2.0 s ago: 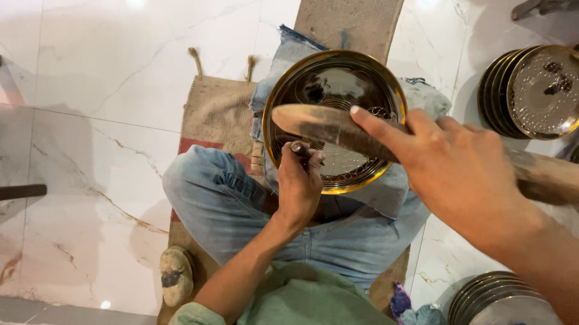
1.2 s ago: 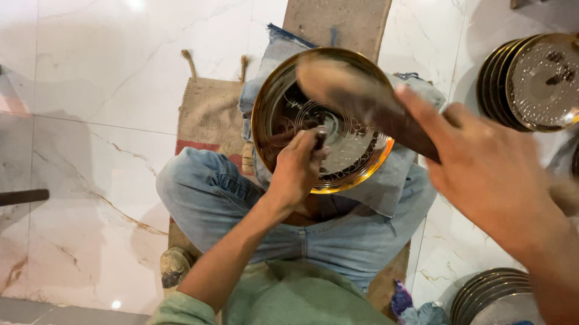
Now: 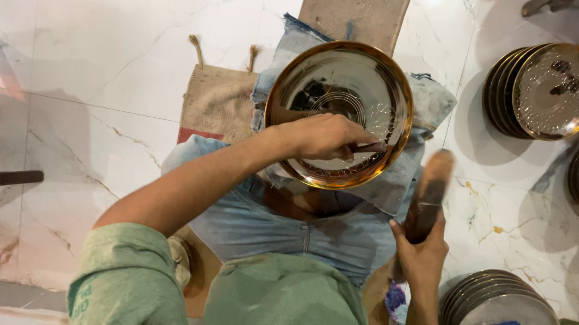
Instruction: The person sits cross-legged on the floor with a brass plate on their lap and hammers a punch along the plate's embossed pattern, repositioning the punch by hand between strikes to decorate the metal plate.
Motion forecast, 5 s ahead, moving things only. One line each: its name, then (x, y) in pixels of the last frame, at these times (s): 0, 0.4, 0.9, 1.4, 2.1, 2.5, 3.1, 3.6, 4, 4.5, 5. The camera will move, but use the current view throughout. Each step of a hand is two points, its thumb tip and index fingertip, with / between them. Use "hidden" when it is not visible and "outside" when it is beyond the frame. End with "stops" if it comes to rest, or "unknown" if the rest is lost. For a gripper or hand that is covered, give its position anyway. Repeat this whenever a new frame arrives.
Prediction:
wooden mallet stick: (421, 217) (438, 199) (438, 138) (402, 130) (440, 138) (449, 151) (475, 135) (419, 131) (371, 120) (444, 146) (437, 151)
small metal punch: (367, 147) (370, 149) (323, 133) (303, 142) (315, 140) (337, 133) (345, 123) (309, 131) (306, 135) (292, 129) (302, 146)
left hand: (351, 163)/(383, 142) (353, 157)/(384, 144) (331, 140)/(323, 126) (320, 141)/(305, 135) (329, 139)/(319, 132) (341, 145)/(341, 127) (344, 139)/(352, 110) (323, 137)/(314, 126) (323, 135)/(308, 130) (308, 122)/(298, 115) (323, 143)/(311, 137)
right hand: (395, 224)/(438, 204) (410, 204)/(459, 180) (433, 154)/(410, 92) (405, 130)/(341, 90) (424, 147)/(375, 87) (433, 154)/(428, 99) (430, 162)/(496, 119) (418, 145)/(378, 93) (389, 137)/(362, 78) (434, 151)/(423, 95) (400, 164)/(450, 145)

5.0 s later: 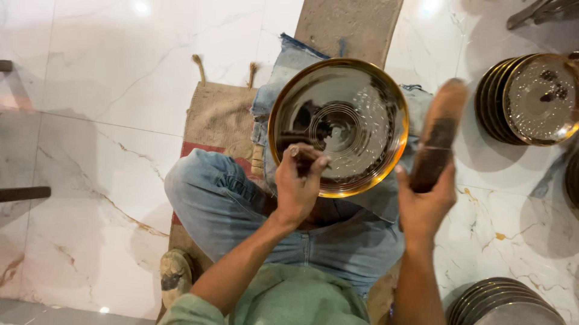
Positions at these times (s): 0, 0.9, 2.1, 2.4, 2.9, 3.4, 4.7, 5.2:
wooden mallet stick: (432, 158) (438, 177) (456, 166) (438, 194) (433, 201) (426, 210) (436, 215) (448, 150)
small metal punch: (301, 156) (344, 136) (356, 153) (359, 159) (361, 166) (309, 131) (374, 157) (337, 131)
left hand: (321, 153)/(310, 147) (350, 154)/(347, 123) (352, 168)/(364, 146) (351, 172)/(365, 152) (350, 178)/(368, 165) (326, 148)/(320, 124) (361, 164)/(389, 157) (340, 144)/(341, 122)
right hand: (398, 172)/(445, 152) (419, 195)/(465, 146) (433, 196)/(449, 153) (424, 205)/(448, 162) (409, 220)/(440, 184) (392, 225)/(429, 208) (399, 224)/(444, 197) (440, 161)/(420, 98)

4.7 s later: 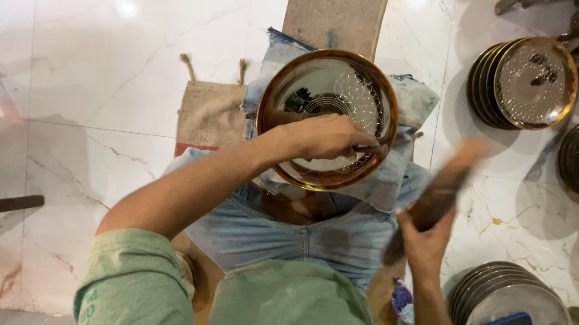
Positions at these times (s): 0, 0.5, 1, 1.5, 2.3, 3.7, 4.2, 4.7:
wooden mallet stick: (432, 203) (441, 138) (452, 126) (430, 185) (450, 136) (412, 201) (433, 185) (419, 138)
small metal punch: (368, 149) (331, 125) (349, 127) (366, 143) (338, 133) (365, 155) (354, 149) (315, 136)
left hand: (356, 156)/(383, 148) (334, 138)/(334, 115) (348, 144)/(353, 117) (354, 157)/(376, 137) (342, 147)/(346, 126) (352, 169)/(376, 153) (344, 162)/(359, 146) (325, 150)/(319, 135)
right hand: (397, 214)/(440, 185) (434, 149)/(411, 87) (438, 147)/(491, 89) (414, 198)/(453, 161) (436, 176)/(438, 120) (398, 211)/(433, 190) (411, 204)/(432, 168) (428, 165)/(403, 111)

